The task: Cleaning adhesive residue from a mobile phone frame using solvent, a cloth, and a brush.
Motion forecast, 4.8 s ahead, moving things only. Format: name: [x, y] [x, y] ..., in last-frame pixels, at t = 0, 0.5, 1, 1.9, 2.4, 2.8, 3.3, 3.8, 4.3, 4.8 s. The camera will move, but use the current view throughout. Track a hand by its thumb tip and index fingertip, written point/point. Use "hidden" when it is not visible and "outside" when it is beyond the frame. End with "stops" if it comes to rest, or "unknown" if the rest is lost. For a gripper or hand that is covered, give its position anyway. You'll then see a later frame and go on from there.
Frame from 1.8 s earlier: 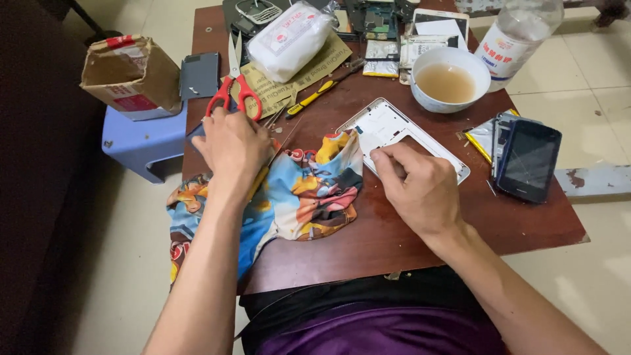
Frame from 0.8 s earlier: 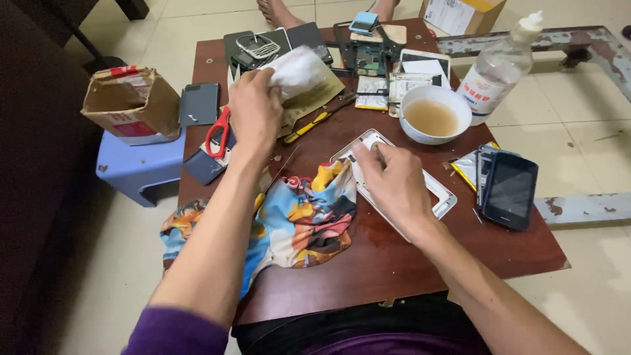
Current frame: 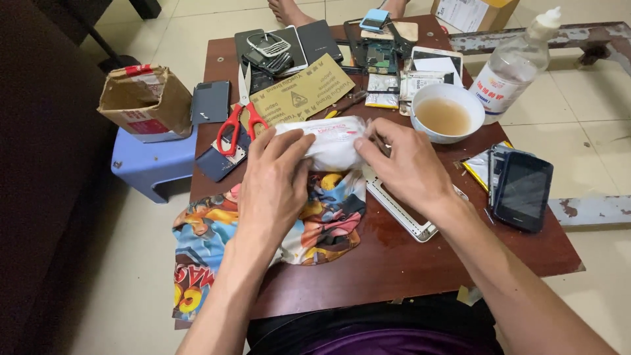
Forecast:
plastic bag of cotton wool: [323, 143] [305, 147] [341, 157] [297, 99] [339, 88] [303, 94] [296, 93] stops
colorful printed cloth: [276, 232] [276, 232] [276, 232] [276, 232] [276, 232] [276, 232] [261, 210] [252, 218] stops
yellow-handled knife: [209, 214] [209, 214] [209, 214] [209, 214] [209, 214] [209, 214] [214, 199] [204, 213] stops
red-handled scissors: [242, 115] [242, 115] [242, 115] [242, 115] [242, 115] [242, 115] [228, 114] [234, 113] stops
small cotton wad: hidden hidden hidden [402, 160] [384, 153] [381, 162] [368, 156] [367, 158] [363, 172] [369, 159]
small cotton tuft: hidden hidden hidden hidden hidden hidden hidden hidden [309, 142] [290, 141]
small thin metal tool: hidden hidden hidden hidden [413, 153] [400, 154] [394, 161] stops
left hand: [307, 163]/[314, 138] [333, 175]/[346, 143] [346, 170]/[353, 142] [290, 113]/[277, 88] [317, 101]/[327, 58] [319, 123]/[275, 68] [207, 125]/[195, 147] [349, 167]/[344, 127] [305, 142]/[311, 140] [281, 143]/[280, 137]
right hand: [362, 143]/[366, 149] [340, 175]/[351, 188] [346, 183]/[351, 205] [403, 170]/[395, 201] [398, 164]/[379, 147] [372, 156]/[372, 165] [369, 164]/[374, 151] [372, 145]/[374, 177] [371, 161]/[369, 188] [374, 164]/[370, 155]

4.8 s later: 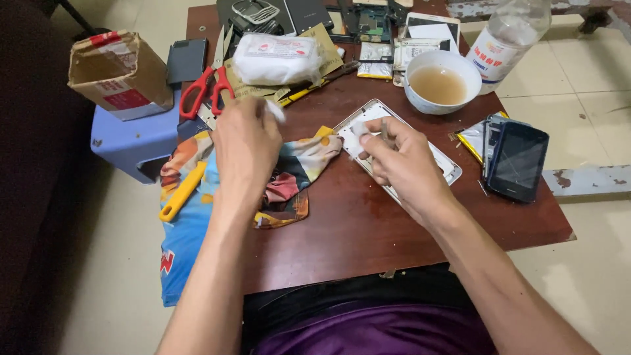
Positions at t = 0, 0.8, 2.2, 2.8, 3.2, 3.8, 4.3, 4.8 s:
clear solvent bottle: [507, 41] [507, 41] [507, 41] [507, 41] [507, 41] [507, 41] [507, 41] [519, 35]
colorful printed cloth: [215, 192] [215, 192] [215, 192] [225, 183] stops
small cotton wad: [360, 131] [355, 138] [426, 123] [405, 140] [392, 150] [378, 154] [379, 148] [382, 144]
small cotton tuft: [275, 111] [258, 109] stops
small thin metal tool: [385, 131] [384, 131] [365, 150] [305, 109] [376, 151] [371, 157] [369, 153] [371, 149]
left hand: [267, 115]/[265, 109] [352, 153]/[349, 116] [348, 167]/[364, 165] [303, 124]/[308, 123] [364, 161]/[372, 151] [366, 164]/[374, 152] [360, 158]/[361, 157] [364, 153]/[365, 155]
right hand: [364, 136]/[360, 126] [368, 126]/[361, 148] [425, 125]/[408, 110] [396, 141]/[382, 132] [397, 136]/[393, 147] [389, 154]/[384, 147] [444, 110]/[442, 108] [498, 68]/[536, 35]

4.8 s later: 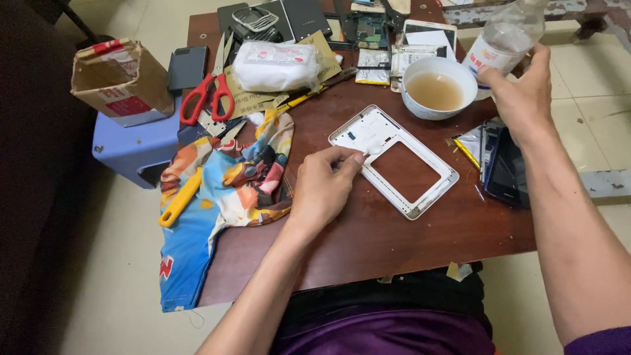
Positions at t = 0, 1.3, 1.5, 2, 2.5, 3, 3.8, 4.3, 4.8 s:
clear solvent bottle: [505, 44] [450, 140] [446, 140] [443, 143] [446, 143] [445, 142] [553, 49] [510, 53] [505, 64]
small cotton wad: [375, 151] [355, 133] [355, 133] [361, 142] [359, 145] [360, 147] [357, 146] [341, 145] [336, 147]
small thin metal tool: [365, 156] [346, 138] [346, 138] [351, 146] [350, 149] [351, 151] [349, 152] hidden hidden
left hand: [357, 160]/[359, 162] [336, 145]/[341, 149] [337, 143]/[342, 148] [341, 150]/[342, 153] [342, 152]/[341, 155] [341, 155]/[342, 159] [340, 156]/[344, 160] [331, 153]/[331, 151] [332, 154]/[334, 156]
right hand: [487, 74]/[523, 42] [439, 167]/[467, 111] [438, 169]/[460, 110] [438, 168]/[446, 116] [446, 166]/[444, 117] [448, 159]/[443, 117] [528, 82]/[594, 42] [493, 83]/[529, 44] [363, 187]/[409, 136]

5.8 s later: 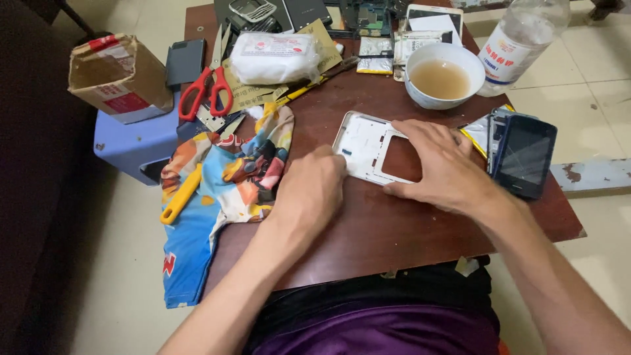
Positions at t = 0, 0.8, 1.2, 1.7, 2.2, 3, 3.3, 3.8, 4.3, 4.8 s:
white phone frame: [396, 153] [400, 151] [400, 151] [397, 153] [396, 154] [397, 156] [401, 172] [387, 185] stops
left hand: [336, 175]/[337, 178] [342, 169]/[348, 169] [345, 173]/[348, 175] [329, 164]/[333, 165] [331, 184]/[331, 187] [347, 178]/[334, 164] [337, 173]/[329, 168] [324, 163]/[324, 161] stops
right hand: [387, 190]/[395, 125] [368, 166]/[366, 163] [359, 173]/[362, 169] [354, 170]/[383, 123] [354, 177]/[381, 126] [359, 182]/[376, 129] [347, 183]/[387, 134] [342, 200]/[390, 135] stops

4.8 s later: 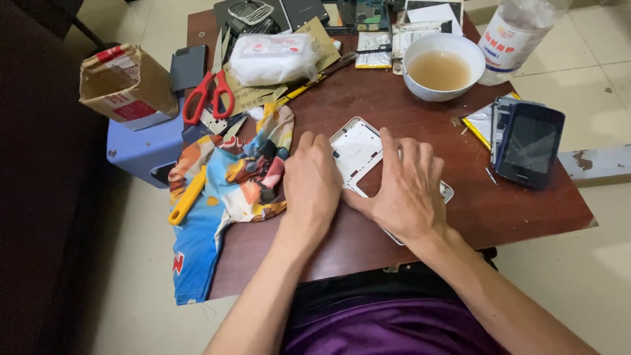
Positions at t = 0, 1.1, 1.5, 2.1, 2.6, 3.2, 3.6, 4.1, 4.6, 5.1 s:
white phone frame: [385, 179] [389, 179] [388, 179] [383, 178] [384, 178] [382, 178] [381, 179] [386, 168] [384, 165] [381, 166]
left hand: [325, 158]/[324, 157] [327, 156]/[329, 154] [326, 152]/[323, 158] [315, 160]/[311, 164] [326, 174]/[321, 183] [318, 168]/[316, 173] [332, 178]/[328, 182] [323, 172]/[320, 176] [323, 186]/[324, 183] [333, 190]/[338, 171]
right hand: [343, 196]/[385, 131] [345, 193]/[387, 131] [344, 194]/[386, 130] [342, 195]/[386, 128] [344, 194]/[390, 125] [342, 195]/[385, 125] [342, 196]/[383, 125] [342, 199]/[375, 116] [342, 191]/[365, 114] [339, 185]/[363, 117]

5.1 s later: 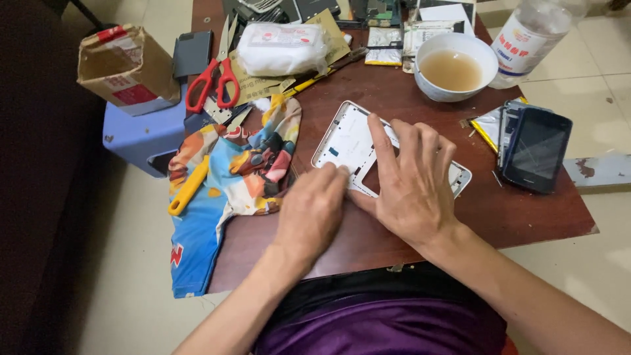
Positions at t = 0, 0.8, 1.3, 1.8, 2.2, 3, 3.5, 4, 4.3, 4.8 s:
clear solvent bottle: [529, 35] [529, 35] [529, 35] [529, 35] [537, 23] [460, 144] [446, 154] stops
small cotton wad: [345, 170] [350, 168] [361, 167] [353, 163] [352, 161] [365, 148] [359, 157] [361, 163] stops
small thin metal tool: hidden [345, 172] [356, 173] [348, 169] [347, 165] [358, 154] [353, 162] [356, 167] stops
left hand: [340, 187]/[346, 168] [337, 171]/[345, 174] [352, 179]/[357, 178] [341, 170]/[346, 175] [339, 167]/[346, 171] [349, 157]/[355, 162] [345, 164]/[352, 169] [349, 167]/[356, 172] stops
right hand: [346, 182]/[374, 115] [355, 181]/[363, 148] [364, 170]/[365, 165] [502, 69]/[514, 65] [516, 33]/[560, 14] [440, 168]/[463, 108] [435, 176]/[442, 123] [439, 173]/[437, 125] stops

